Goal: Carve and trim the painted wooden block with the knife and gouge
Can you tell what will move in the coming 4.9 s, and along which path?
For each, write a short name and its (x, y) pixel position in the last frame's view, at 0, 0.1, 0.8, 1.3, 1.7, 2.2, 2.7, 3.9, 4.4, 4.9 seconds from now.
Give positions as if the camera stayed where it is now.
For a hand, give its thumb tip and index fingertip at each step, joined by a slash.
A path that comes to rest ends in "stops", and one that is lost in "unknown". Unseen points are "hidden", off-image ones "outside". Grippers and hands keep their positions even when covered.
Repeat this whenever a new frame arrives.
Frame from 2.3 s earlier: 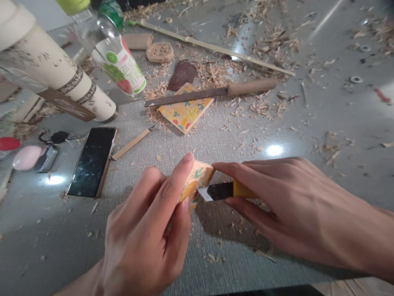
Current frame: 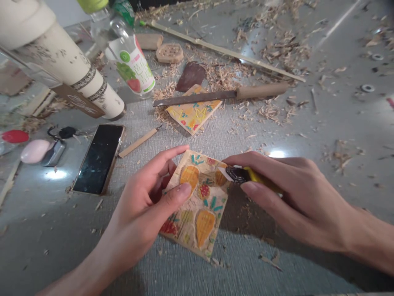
painted wooden block with carved carrots: (196, 203) (196, 203) (198, 194) (194, 188) (192, 184) (196, 185) (204, 188) (203, 186) (201, 182) (203, 185)
yellow utility knife: (257, 178) (257, 178) (267, 159) (270, 139) stops
small wooden-handled gouge: (140, 141) (140, 141) (140, 141) (140, 141) (146, 148) (294, 119) (274, 199) (248, 202) (232, 194) (232, 191)
left hand: (199, 178)/(188, 149) (199, 177)/(189, 150) (192, 183)/(189, 148) (178, 181)/(199, 162) (205, 209)/(200, 160) (191, 211)/(209, 164) (217, 234)/(201, 161) (204, 216)/(198, 156) (207, 217)/(182, 159) (214, 226)/(188, 171)
right hand: (240, 181)/(225, 174) (240, 181)/(226, 174) (247, 159)/(237, 150) (191, 131)/(186, 134) (160, 129)/(159, 139) (258, 134)/(256, 143) (261, 201)/(259, 203) (252, 205)/(277, 226) (239, 209)/(272, 224) (226, 191)/(270, 212)

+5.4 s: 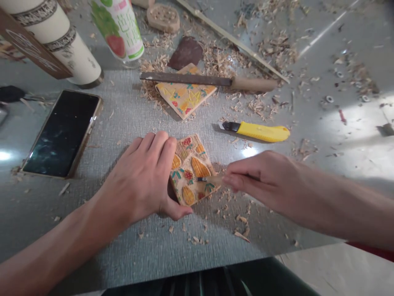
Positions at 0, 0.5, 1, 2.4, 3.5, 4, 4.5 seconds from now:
small wooden-handled gouge: (227, 178) (221, 173) hidden (228, 187) (219, 187) (215, 188) (203, 179)
left hand: (186, 202)/(176, 151) (182, 200)/(176, 148) (183, 202)/(175, 148) (181, 202)/(174, 143) (186, 204)/(174, 146) (188, 204)/(178, 153) (185, 199)/(177, 165)

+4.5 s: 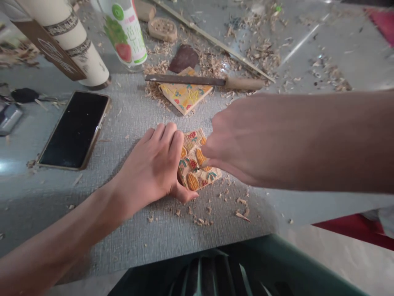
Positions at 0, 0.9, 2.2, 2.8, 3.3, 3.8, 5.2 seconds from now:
small wooden-handled gouge: (205, 164) (221, 163) (221, 167) (230, 156) (214, 159) (220, 154) (278, 125)
left hand: (189, 188)/(180, 156) (188, 191)/(176, 143) (188, 191)/(178, 141) (190, 192)/(178, 138) (190, 190)/(179, 142) (189, 190)/(180, 142) unknown
right hand: (199, 147)/(233, 154) (225, 159)/(248, 168) (234, 171)/(236, 181) (232, 159)/(231, 163) (227, 162)/(228, 173) (225, 163)/(227, 173) (274, 132)/(272, 142)

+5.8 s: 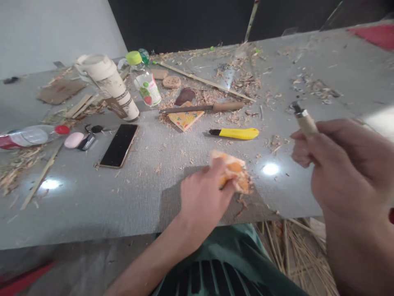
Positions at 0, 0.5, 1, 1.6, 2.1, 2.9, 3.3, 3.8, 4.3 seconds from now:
painted wooden block with carved carrots: (230, 172) (108, 190) (155, 149) (155, 174) (187, 162) stops
small wooden-handled gouge: (238, 171) (242, 213) (230, 238) (228, 211) (248, 134) (220, 136) stops
left hand: (223, 182)/(213, 186) (114, 185)/(94, 200) (157, 152)/(137, 161) (152, 174)/(132, 177) (182, 160)/(178, 146) (180, 162)/(178, 142) stops

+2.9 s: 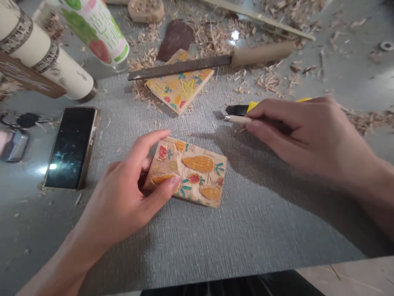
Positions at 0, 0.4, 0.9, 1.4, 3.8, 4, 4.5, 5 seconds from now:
painted wooden block with carved carrots: (186, 172) (186, 171) (186, 172) (186, 172) (176, 161) stops
small wooden-handled gouge: (247, 121) (246, 123) (245, 124) (244, 125) (240, 130) (242, 131) (242, 131) (230, 170)
left hand: (177, 175)/(169, 135) (179, 175)/(169, 135) (177, 174)/(169, 135) (178, 173)/(168, 136) (162, 159)/(154, 130) (162, 157)/(151, 131) (168, 161)/(149, 131) (168, 162)/(152, 133)
right hand: (247, 124)/(247, 132) (246, 126)/(247, 134) (246, 126)/(247, 135) (246, 127)/(247, 135) (241, 135)/(236, 143) (241, 131)/(236, 140) (244, 133)/(241, 140) (236, 170)/(243, 185)

